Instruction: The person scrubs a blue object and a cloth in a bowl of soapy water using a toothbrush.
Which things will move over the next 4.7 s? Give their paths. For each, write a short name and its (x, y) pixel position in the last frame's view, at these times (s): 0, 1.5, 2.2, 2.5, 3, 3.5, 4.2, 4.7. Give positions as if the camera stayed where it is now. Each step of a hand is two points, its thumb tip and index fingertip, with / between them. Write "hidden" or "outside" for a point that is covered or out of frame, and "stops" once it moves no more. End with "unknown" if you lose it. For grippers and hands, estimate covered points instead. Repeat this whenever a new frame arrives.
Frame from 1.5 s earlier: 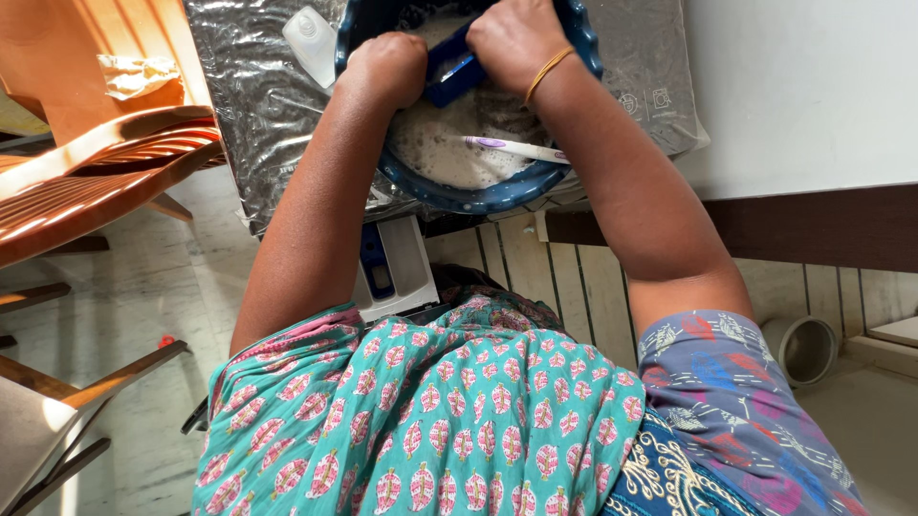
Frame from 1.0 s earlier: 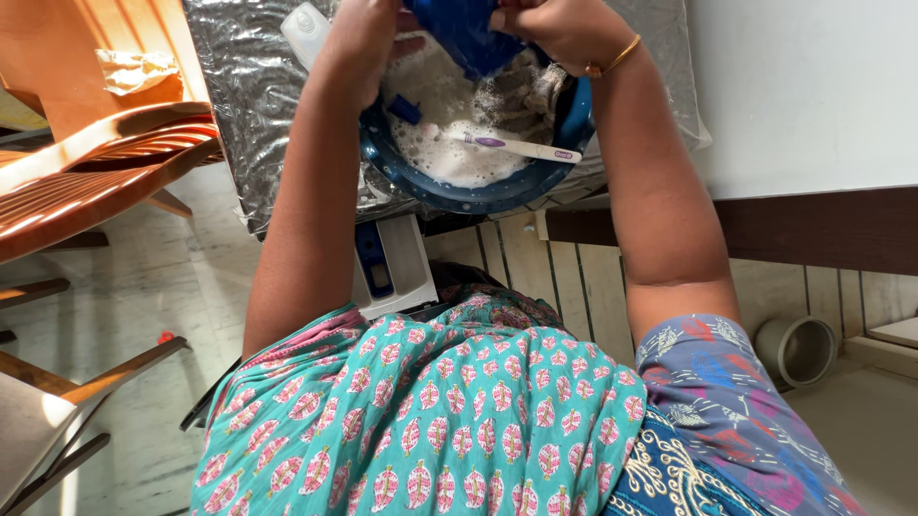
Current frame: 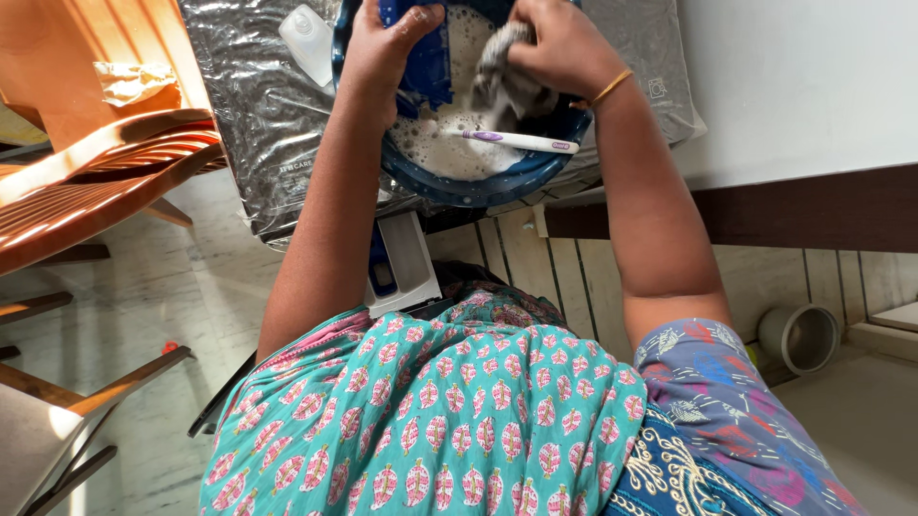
blue plastic filter housing: (423, 57) (428, 58) (451, 86) (448, 21) (437, 58) (434, 59) (424, 64) (437, 76)
white and purple toothbrush: (509, 139) (509, 139) (509, 139) (509, 139) (509, 139) (509, 139) (517, 88) (559, 20)
grey knitted cloth: (508, 75) (528, 102) stops
left hand: (435, 17)/outside (437, 2)/outside (439, 4)/outside outside/(437, 1) outside/(428, 4) outside/(423, 8) outside/(421, 12) (405, 9)/(445, 27)
right hand: (519, 55)/(518, 35) (454, 23)/(449, 27) (441, 22)/(452, 16) (420, 123)/(429, 40) (455, 15)/(459, 30) outside/(497, 17) (551, 99)/(547, 102) (570, 44)/(564, 27)

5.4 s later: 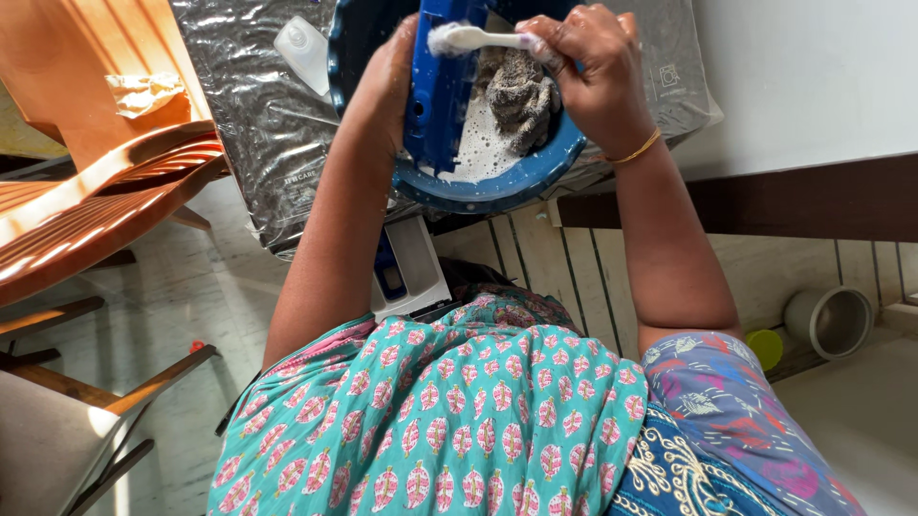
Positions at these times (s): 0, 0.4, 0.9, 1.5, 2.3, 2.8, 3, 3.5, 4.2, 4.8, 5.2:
blue plastic filter housing: (440, 86) (448, 86) (445, 89) (442, 87) (432, 78) (440, 84) (456, 77) (472, 55) (482, 51) stops
white and purple toothbrush: (505, 40) (511, 12) (502, 50) (519, 50) (507, 30) (529, 53) (532, 67) (529, 61) (524, 58) (541, 53) (563, 25)
left hand: (408, 13)/(443, 25) (411, 15)/(446, 30) (411, 22)/(444, 39) (409, 21)/(445, 34) (397, 16)/(435, 38) (408, 20)/(441, 35) (423, 23)/(457, 37) (433, 10)/(465, 11) (438, 2)/(465, 8) (447, 9)/(480, 19) (445, 10)/(466, 7)
right hand: (535, 39)/(516, 27) (533, 29)/(523, 21) (527, 50)/(513, 37) (523, 51)/(519, 47) (521, 38)/(520, 35) (543, 61)/(535, 42) (549, 72)/(541, 50) (543, 72)/(541, 54) (541, 70)/(535, 48) (549, 63)/(546, 37) (571, 61)/(566, 32)

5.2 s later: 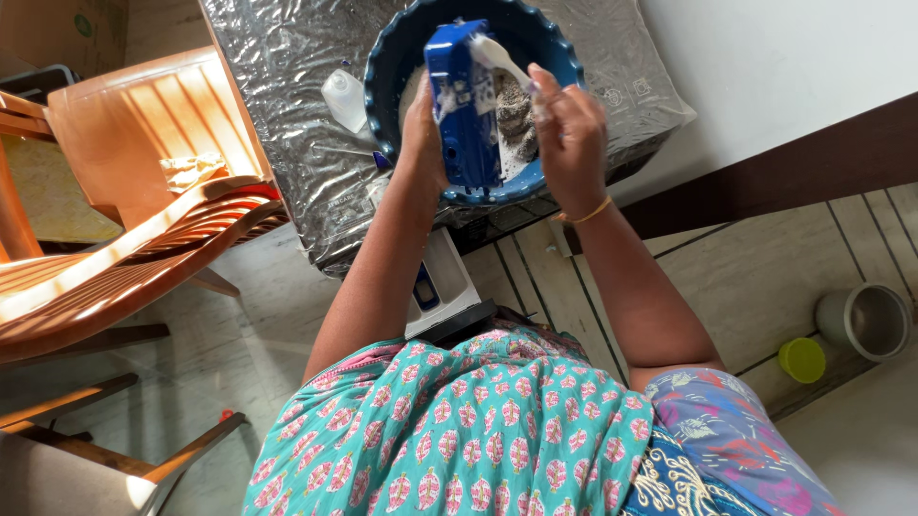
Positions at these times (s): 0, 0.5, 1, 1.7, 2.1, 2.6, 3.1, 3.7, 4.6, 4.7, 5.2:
blue plastic filter housing: (463, 106) (443, 101) (420, 92) (421, 106) (426, 116) (407, 113) (401, 98) (413, 98) (412, 106) (420, 109) (427, 120)
white and purple toothbrush: (521, 76) (486, 72) (474, 67) (484, 151) (481, 124) (456, 111) (460, 108) (470, 177) (477, 166) (478, 138) (485, 127)
left hand: (425, 74)/(446, 69) (406, 71)/(436, 68) (379, 63)/(416, 55) (381, 90)/(413, 63) (387, 99)/(419, 71) (371, 82)/(422, 73) (367, 69)/(416, 59) (370, 73)/(409, 55) (378, 68)/(415, 49) (383, 71)/(422, 56) (388, 76)/(431, 72)
right hand: (537, 104)/(530, 80) (509, 114)/(503, 81) (494, 109)/(489, 71) (500, 171)/(497, 137) (499, 157)/(497, 122) (483, 152)/(479, 112) (484, 144)/(478, 109) (484, 187)/(478, 151) (492, 177)/(486, 141) (498, 167)/(492, 132) (505, 155)/(502, 122)

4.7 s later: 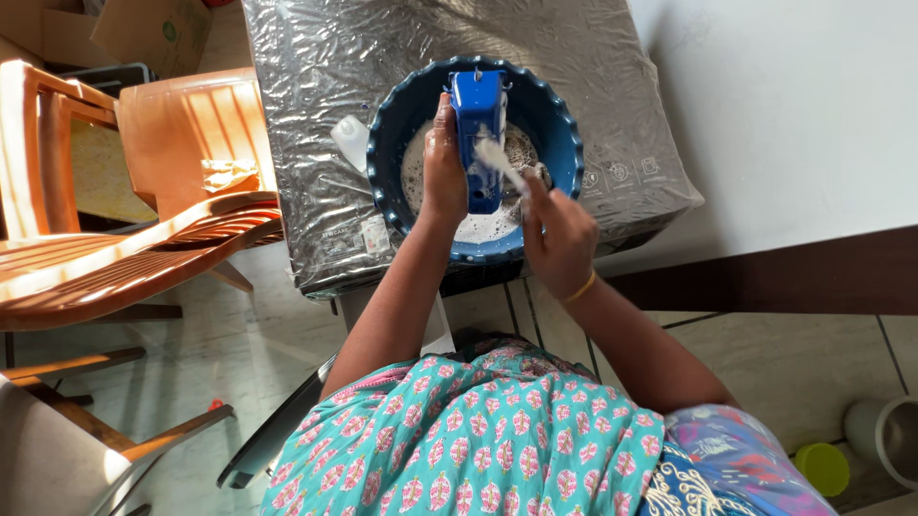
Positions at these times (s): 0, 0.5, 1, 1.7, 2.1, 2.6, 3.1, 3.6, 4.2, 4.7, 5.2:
blue plastic filter housing: (479, 139) (486, 147) (477, 157) (457, 167) (435, 141) (452, 142) (451, 154) (445, 189) stops
white and purple toothbrush: (514, 176) (526, 169) (528, 205) (501, 202) (490, 228) (502, 235) stops
grey knitted cloth: (528, 166) (528, 166) (528, 166) (528, 166) (528, 166) (512, 158) (517, 178) (512, 131) (503, 140) (498, 152) (502, 151)
left hand: (438, 109)/(474, 102) (443, 114)/(479, 116) (432, 133)/(469, 119) (415, 165)/(444, 142) (390, 115)/(427, 106) (425, 92)/(451, 115) (441, 121)/(436, 136) (509, 141)/(478, 85) (532, 174)/(517, 138) (523, 162)/(509, 153) (527, 172)/(513, 142)
right hand: (527, 205)/(528, 173) (535, 194)/(538, 165) (530, 216)/(533, 189) (522, 221)/(517, 193) (510, 229)/(516, 225) (506, 200)/(492, 168) (534, 160)/(508, 149) (505, 81)/(504, 96) (476, 121)/(474, 62) (474, 87)/(466, 88) (491, 72)/(483, 96)

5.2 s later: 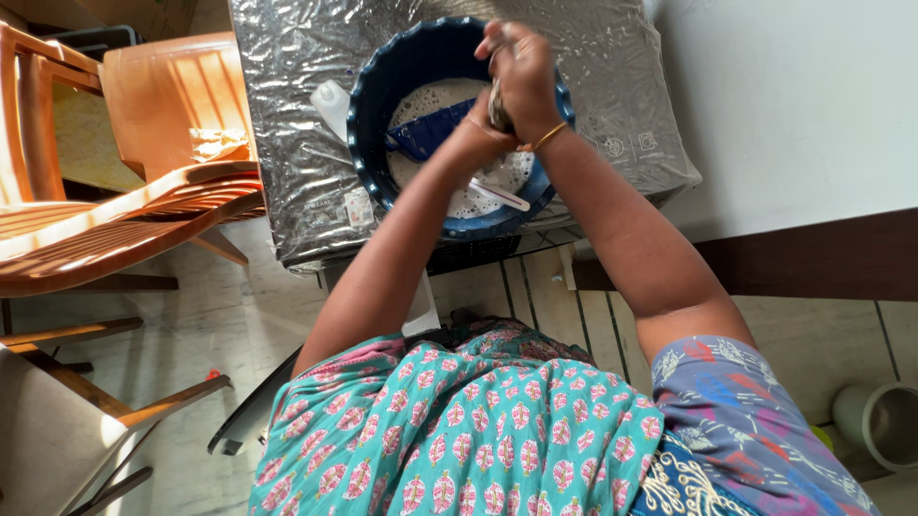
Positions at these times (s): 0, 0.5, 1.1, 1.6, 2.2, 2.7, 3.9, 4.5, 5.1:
blue plastic filter housing: (430, 130) (430, 130) (430, 130) (430, 130) (430, 130) (469, 120) (495, 129) (497, 130) (498, 111)
grey knitted cloth: (499, 103) (490, 82) (481, 108) (484, 104) (478, 39) (541, 48) (543, 60) (541, 66) (539, 75)
left hand: (528, 136)/(514, 105) (532, 127)/(516, 126) (513, 124)/(508, 135) (519, 144)/(506, 132) (492, 87)/(475, 48) (474, 117)/(458, 82) (484, 146)/(487, 106) (473, 143)/(482, 117) (490, 131)/(482, 105)
right hand: (492, 25)/(483, 52) (469, 108)/(452, 65) (446, 76)/(479, 105) (449, 54)/(484, 98) (498, 67)/(509, 49) (543, 46)/(570, 24) (544, 66)/(576, 44) (540, 71)/(573, 48) (536, 79)/(568, 59)

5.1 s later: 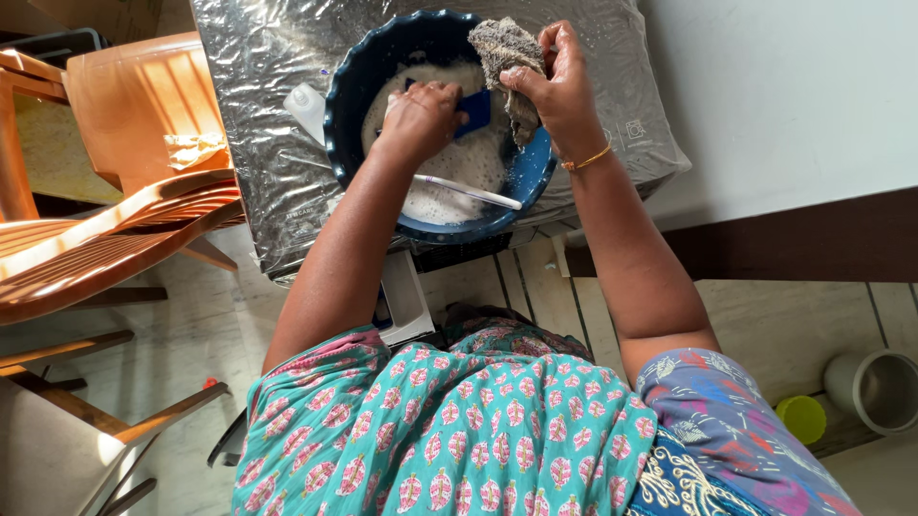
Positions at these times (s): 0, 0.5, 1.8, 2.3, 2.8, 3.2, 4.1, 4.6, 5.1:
blue plastic filter housing: (465, 112) (469, 115) (483, 126) (446, 83) (432, 93) (434, 99) (415, 127) (390, 95) (416, 103)
grey knitted cloth: (509, 69) (520, 59) (523, 61) (531, 57) (527, 59) (524, 61) (549, 35) (443, 174) (463, 76)
left hand: (464, 127)/(455, 100) (471, 108)/(479, 92) (453, 155)/(463, 105) (438, 60)/(457, 60) (408, 65)/(442, 65) (408, 66)/(450, 70) (417, 62)/(465, 99) (374, 56)/(431, 77) (407, 61)/(446, 78)
right hand: (507, 73)/(539, 51) (519, 66)/(554, 42) (523, 64)/(556, 41) (532, 61)/(567, 36) (531, 57)/(536, 22) (537, 69)/(534, 47) (556, 5)/outside (451, 198)/(440, 164) (463, 107)/(458, 72)

